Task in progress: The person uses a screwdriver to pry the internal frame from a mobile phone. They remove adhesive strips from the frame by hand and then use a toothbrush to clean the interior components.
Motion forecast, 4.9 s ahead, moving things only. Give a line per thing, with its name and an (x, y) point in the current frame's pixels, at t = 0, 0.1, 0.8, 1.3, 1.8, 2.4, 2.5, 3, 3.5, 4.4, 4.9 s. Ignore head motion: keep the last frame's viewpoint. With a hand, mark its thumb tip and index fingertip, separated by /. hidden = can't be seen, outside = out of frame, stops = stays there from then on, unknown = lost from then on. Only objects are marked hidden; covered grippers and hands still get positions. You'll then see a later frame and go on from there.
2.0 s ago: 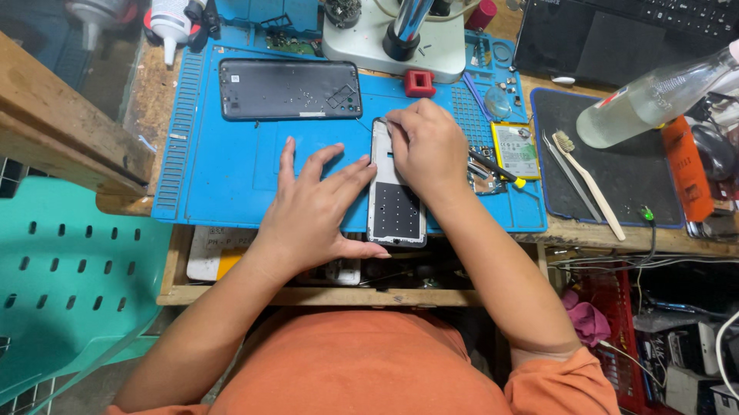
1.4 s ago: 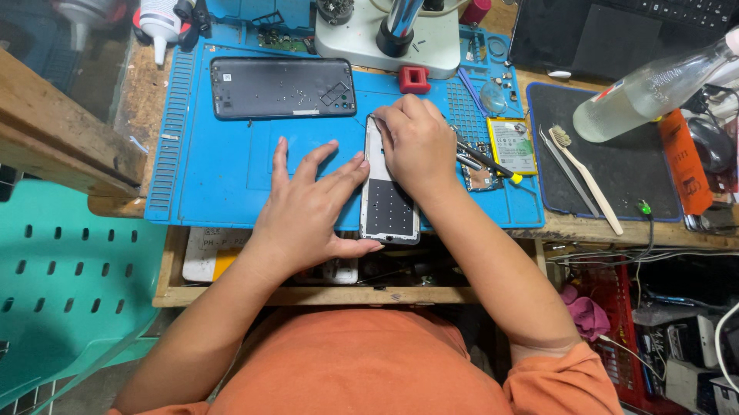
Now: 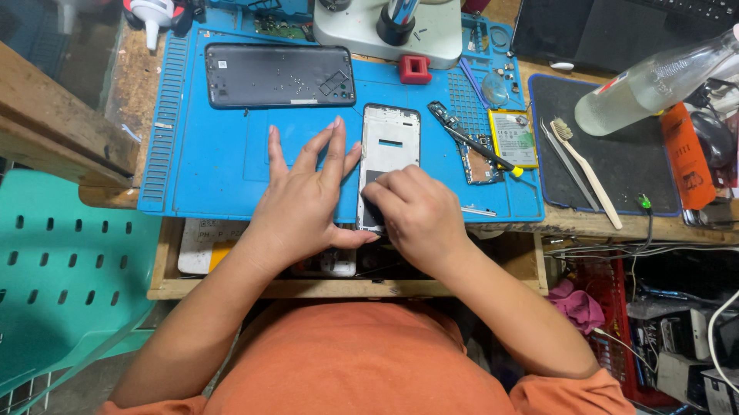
thin silver metal pry tool: (445, 206) (450, 219) (466, 152) (457, 141) (458, 181) (457, 223) (461, 216) (468, 159) (458, 148) (456, 186) (462, 188)
right hand: (387, 206)/(369, 190) (384, 220)/(369, 207) (384, 108)/(385, 102) (386, 115)/(378, 104) (386, 170)/(371, 158) (376, 234)/(364, 228) (379, 232)/(365, 226) (388, 120)/(385, 111) (379, 104)/(379, 99) (382, 189)/(365, 179) (378, 165)/(375, 156)

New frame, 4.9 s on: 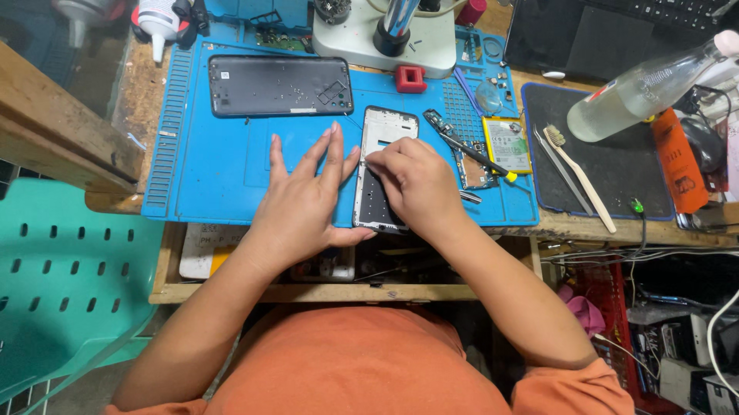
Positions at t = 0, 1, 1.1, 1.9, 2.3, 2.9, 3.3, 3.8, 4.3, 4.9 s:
phone frame with silver and black plate: (385, 169) (386, 166) (386, 165) (393, 165) (391, 166) (391, 166) (389, 165) (394, 164) (386, 180) (375, 182)
thin silver metal pry tool: (457, 190) (450, 200) (449, 213) (458, 217) (453, 228) (439, 173) (465, 168) (510, 224) (563, 159) (574, 190)
left hand: (368, 238)/(354, 143) (367, 236)/(353, 144) (366, 235)/(351, 138) (366, 238)/(379, 156) (364, 235)/(376, 159) (362, 237)/(376, 159) (376, 236)/(368, 144) (418, 219)/(377, 119) (346, 228)/(374, 117) (344, 227)/(347, 148)
right hand: (375, 168)/(372, 159) (380, 200)/(364, 187) (375, 220)/(362, 208) (376, 206)/(372, 197) (376, 221)/(366, 209) (385, 224)/(368, 220) (462, 191)/(462, 182) (494, 215)/(503, 208) (555, 177)/(560, 156) (577, 174)/(585, 158)

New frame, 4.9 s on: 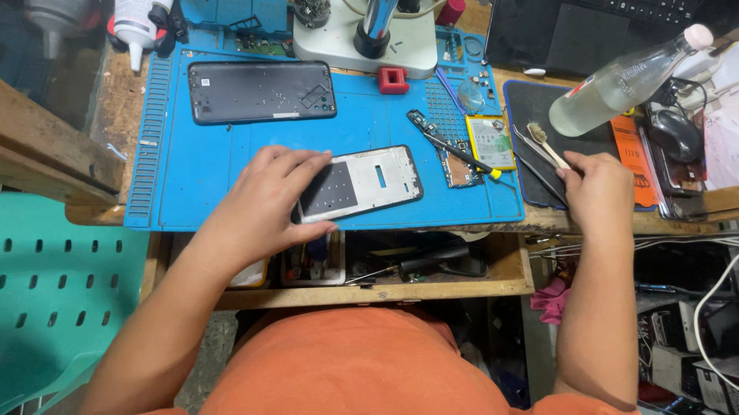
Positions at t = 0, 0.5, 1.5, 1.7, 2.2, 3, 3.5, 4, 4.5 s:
phone frame with silver and black plate: (357, 184) (338, 184) (338, 177) (338, 171) (326, 166) (337, 161) (318, 158) (324, 165) (326, 165)
cream toothbrush: (565, 168) (450, 217) (434, 211) (425, 182) (428, 173) (416, 190) (563, 158) (547, 157) (547, 157)
thin silver metal pry tool: (545, 182) (545, 182) (545, 182) (545, 182) (545, 182) (545, 182) (545, 182) (547, 182) (482, 155)
left hand: (328, 231)/(326, 151) (347, 227)/(281, 115) (359, 210)/(272, 100) (352, 203)/(273, 91) (335, 201)/(272, 73) (373, 208)/(293, 78) (357, 220)/(330, 111) (359, 232)/(334, 110) (367, 232)/(326, 105)
right hand: (561, 169)/(568, 153) (463, 246)/(446, 207) (445, 237)/(417, 201) (439, 205)/(414, 168) (450, 213)/(420, 182) (414, 218)/(407, 195) (565, 168)/(563, 156) (532, 173)/(536, 158) (468, 179)/(449, 158)

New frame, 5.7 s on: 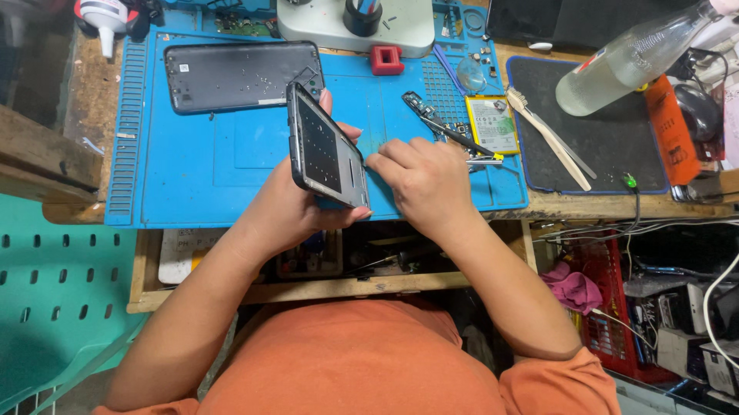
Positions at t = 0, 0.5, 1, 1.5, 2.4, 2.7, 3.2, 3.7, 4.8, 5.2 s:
phone frame with silver and black plate: (326, 151) (330, 153) (327, 151) (329, 149) (326, 148) (308, 137) (305, 139) (299, 132) (302, 128) (305, 128)
thin silver metal pry tool: (462, 163) (464, 167) (462, 167) (463, 167) (463, 167) (476, 167) (483, 168) (473, 171) (446, 168) (448, 168)
left hand: (367, 216)/(357, 141) (369, 218)/(358, 158) (366, 216)/(357, 156) (367, 215)/(359, 151) (364, 213)/(351, 131) (355, 207)/(318, 89) (352, 206)/(316, 94) (343, 190)/(307, 96) (342, 186)/(314, 99) (348, 192)/(316, 97)
right hand: (387, 173)/(372, 162) (390, 167)/(374, 157) (385, 168)/(371, 155) (385, 174)/(371, 158) (386, 182)/(372, 169) (378, 161)/(380, 153) (397, 150)/(399, 146) (396, 162)/(387, 144) (383, 178)/(366, 167) (375, 188)/(363, 168)

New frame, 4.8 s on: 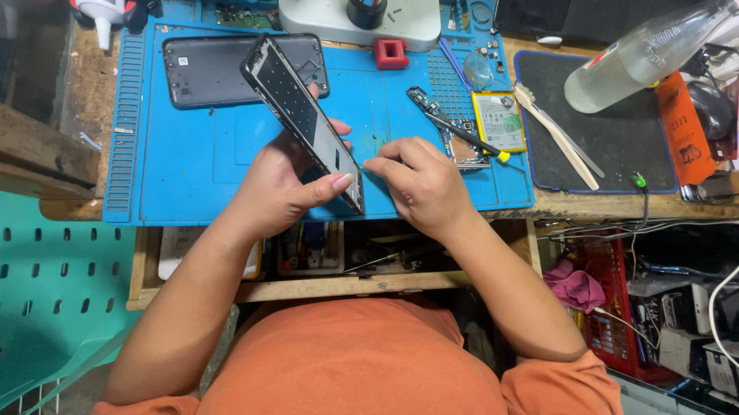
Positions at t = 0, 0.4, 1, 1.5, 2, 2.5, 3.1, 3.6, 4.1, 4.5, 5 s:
phone frame with silver and black plate: (304, 122) (307, 123) (321, 146) (328, 163) (322, 161) (314, 155) (313, 157) (313, 156) (320, 162) (326, 167) (314, 194)
thin silver metal pry tool: (454, 166) (455, 167) (471, 172) (460, 186) (461, 191) (461, 190) (461, 195) (459, 193) (459, 196) (459, 213) (457, 194)
left hand: (345, 183)/(316, 92) (351, 190)/(319, 90) (363, 230)/(355, 154) (361, 240)/(357, 159) (359, 236)/(351, 141) (359, 233)/(350, 126) (359, 231)/(352, 131) (357, 232)/(353, 144) (359, 238)/(351, 141) (364, 236)/(355, 150) (359, 220)/(337, 114)
right hand: (387, 175)/(370, 163) (379, 185)/(367, 164) (395, 179)/(379, 169) (394, 197)/(373, 181) (384, 199)/(374, 188) (380, 188)/(377, 178) (383, 184)/(378, 173) (379, 190)/(374, 179) (385, 178)/(376, 166) (385, 214)/(373, 193) (381, 188)/(373, 173)

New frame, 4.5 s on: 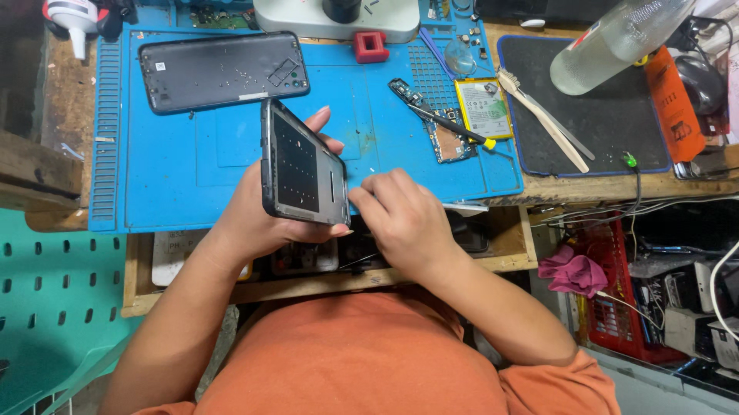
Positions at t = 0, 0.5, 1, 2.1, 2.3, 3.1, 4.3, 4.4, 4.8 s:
phone frame with silver and black plate: (304, 167) (291, 196) (290, 214) (300, 226) (301, 228) stops
thin silver metal pry tool: (442, 206) (439, 187) (429, 191) stops
left hand: (347, 235)/(333, 149) (340, 220)/(308, 112) (336, 221)/(306, 138) (338, 223)/(313, 162) (339, 223)/(314, 163) (339, 225)/(313, 163) (337, 225)/(319, 166) stops
right hand: (369, 211)/(354, 191) (362, 185)/(353, 171) (360, 194)/(343, 178) (360, 198)/(343, 184) (360, 195)/(344, 181) (360, 199)/(343, 183) stops

